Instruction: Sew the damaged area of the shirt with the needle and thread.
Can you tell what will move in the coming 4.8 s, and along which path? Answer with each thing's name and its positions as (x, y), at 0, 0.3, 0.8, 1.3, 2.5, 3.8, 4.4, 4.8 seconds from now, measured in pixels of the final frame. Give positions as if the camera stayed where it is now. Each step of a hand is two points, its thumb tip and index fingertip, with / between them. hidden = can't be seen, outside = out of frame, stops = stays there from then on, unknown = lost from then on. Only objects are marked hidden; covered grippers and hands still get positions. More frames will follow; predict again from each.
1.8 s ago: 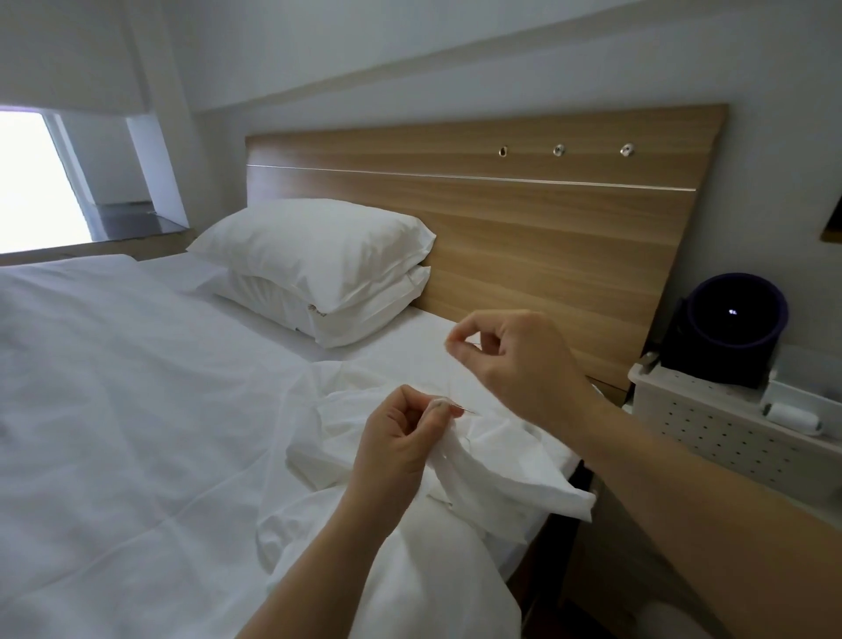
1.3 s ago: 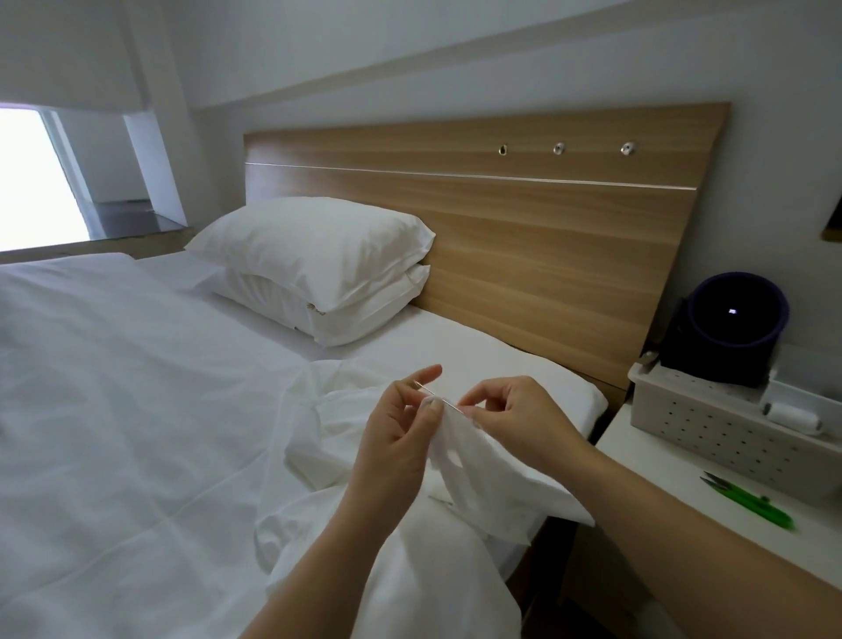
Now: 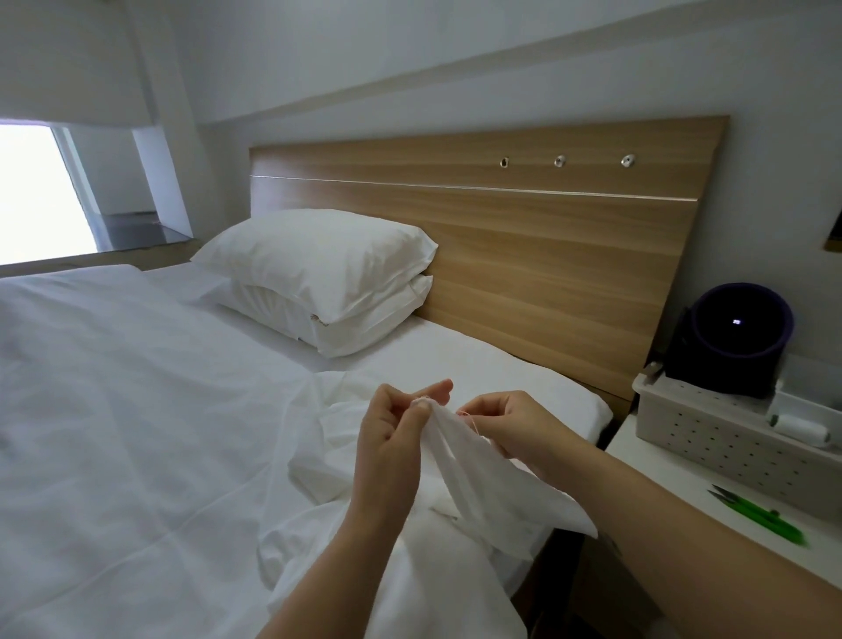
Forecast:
white shirt: (428, 494) (428, 493) (428, 496) (427, 494) (434, 488) (439, 497) (443, 490) (427, 477)
sewing needle with thread: (454, 414) (423, 374) (455, 331) (494, 255) (446, 382) (475, 338) (467, 398) (517, 413)
left hand: (422, 403)/(423, 413) (426, 402)/(428, 404) (429, 404)/(434, 406) (425, 405)/(430, 408) (437, 403)/(435, 415) (470, 403)/(483, 410) (465, 391)/(472, 396) (529, 402)/(532, 406)
right hand: (450, 420)/(447, 427) (472, 401)/(463, 388) (446, 333)/(445, 344) (502, 234)/(495, 242) (456, 374)/(459, 382) (481, 344)/(482, 350) (504, 399)/(499, 400) (615, 437)/(605, 433)

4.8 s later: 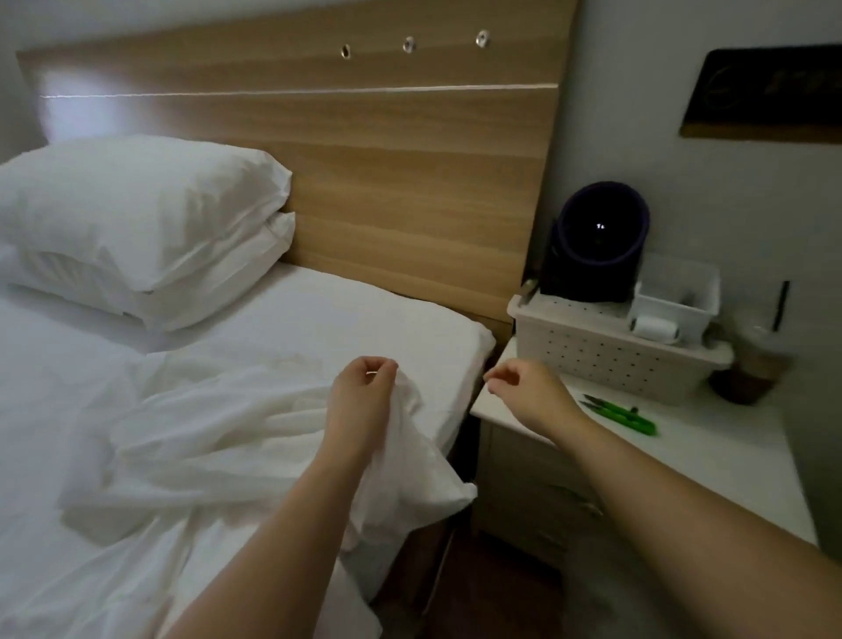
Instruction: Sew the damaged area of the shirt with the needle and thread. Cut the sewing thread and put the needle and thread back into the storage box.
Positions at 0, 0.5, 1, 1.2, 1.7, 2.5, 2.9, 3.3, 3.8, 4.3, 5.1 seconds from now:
white shirt: (276, 468) (281, 470) (276, 461) (307, 491) (276, 511) (303, 507) stops
sewing needle with thread: (374, 373) (417, 371) (370, 380) (346, 384) (266, 398) (252, 424) (250, 421) (260, 409) (299, 375) (312, 243) (570, 307)
green thread snips: (621, 415) (610, 411) (552, 388) (452, 345) (273, 392) (282, 406) (285, 402) (286, 398) (337, 344) (465, 290) (741, 225)
left hand: (386, 357)/(392, 361) (431, 358)/(434, 361) (398, 355)/(408, 361) (342, 351)/(355, 357) (266, 388)/(285, 397) (275, 401)/(319, 407) (275, 397)/(315, 403) (273, 399)/(284, 404) (306, 369)/(299, 378) (292, 233)/(287, 233) (571, 298)/(567, 338)
right hand: (488, 376)/(480, 372) (626, 424)/(618, 412) (553, 398)/(548, 393) (451, 342)/(444, 352) (291, 375)/(298, 399) (291, 397)/(303, 422) (291, 395)/(298, 420) (288, 392)/(293, 413) (325, 400)/(311, 384) (428, 331)/(424, 343) (692, 244)/(675, 261)

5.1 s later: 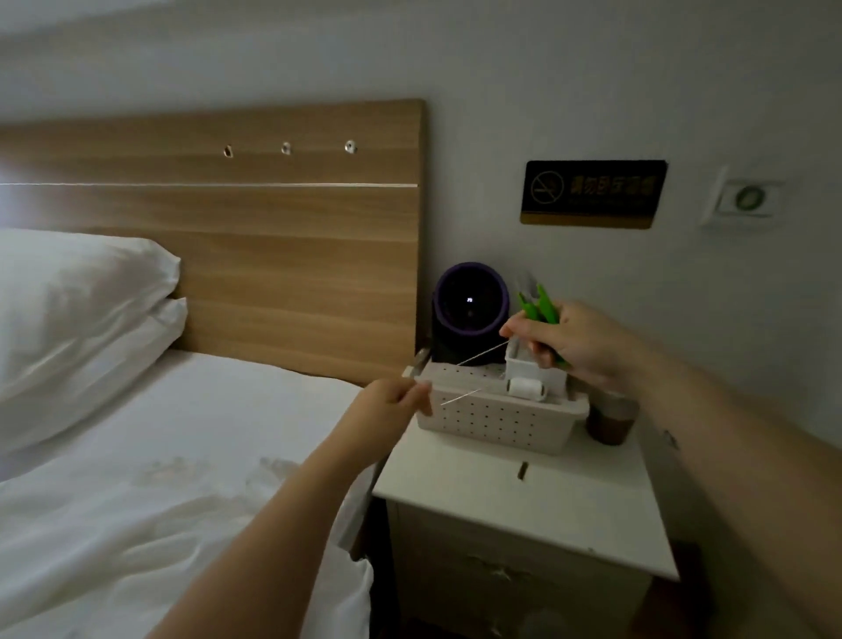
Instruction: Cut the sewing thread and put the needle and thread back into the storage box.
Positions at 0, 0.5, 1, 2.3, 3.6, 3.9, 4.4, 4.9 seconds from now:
sewing needle with thread: (428, 383) (437, 300) (449, 297) (405, 300) (489, 329) (482, 333) (481, 345) (478, 339)
green thread snips: (539, 307) (556, 302) (529, 352) (529, 342) (529, 342) (529, 342) (529, 342) hidden
white thread spool: (526, 387) (526, 387) (526, 387) (495, 380) (440, 326) (459, 346) (464, 349) (452, 366)
left hand: (427, 376)/(428, 412) (427, 283)/(444, 295) (444, 279)/(457, 293) (392, 286)/(411, 300) (442, 328)/(441, 335) (457, 347)/(467, 351) (460, 353)/(473, 358) (458, 373)/(459, 369)
right hand: (510, 323)/(500, 338) (542, 309)/(546, 322) (530, 329)/(533, 332) (459, 373)/(461, 377) (486, 339)/(481, 320) (478, 340)/(472, 326) (475, 341)/(460, 343) (486, 317)/(482, 312)

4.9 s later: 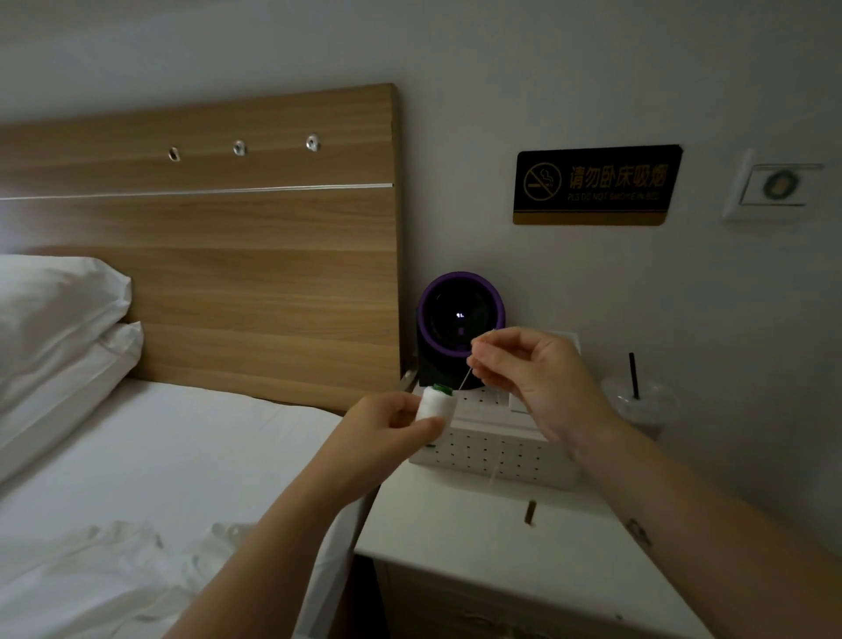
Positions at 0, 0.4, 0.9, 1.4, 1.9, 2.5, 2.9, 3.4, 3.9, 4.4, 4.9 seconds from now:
sewing needle with thread: (466, 377) (463, 378) (465, 382) (459, 389) (468, 365) (507, 425) (481, 353) (485, 339) (489, 325) (502, 316) hidden
white thread spool: (435, 411) (438, 411) (441, 415) (441, 409) (451, 394) (461, 411) (442, 360) (456, 363) (448, 342) (469, 338) (535, 346)
left hand: (443, 419)/(445, 412) (446, 417)/(447, 410) (449, 422)/(450, 414) (451, 416)/(451, 409) (454, 392)/(464, 399) (465, 424)/(470, 388) (452, 375)/(432, 359) (448, 390)/(452, 367) (440, 359)/(444, 341) (471, 349)/(465, 336) (528, 354)/(529, 334)
right hand: (474, 349)/(469, 343) (471, 346)/(469, 340) (469, 349)/(463, 346) (455, 367)/(452, 364) (478, 369)/(463, 338) (450, 365)/(459, 389) (452, 398)/(444, 422) (459, 356)/(459, 380) (461, 371)/(465, 399) (485, 351)/(486, 376) (538, 313)/(535, 330)

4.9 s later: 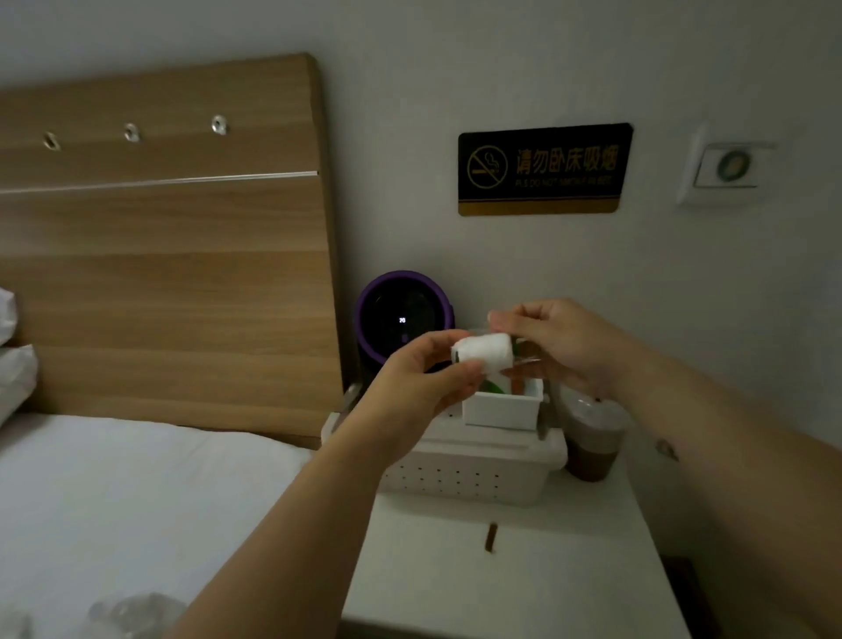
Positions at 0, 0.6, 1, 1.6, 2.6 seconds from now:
white shirt: (125, 619) (125, 619) (125, 619) outside outside
left hand: (475, 364)/(476, 340) (475, 406)/(480, 376) (286, 522)/(295, 487) outside outside
right hand: (484, 316)/(483, 335) (488, 374)/(483, 374) (312, 506)/(311, 490) outside outside

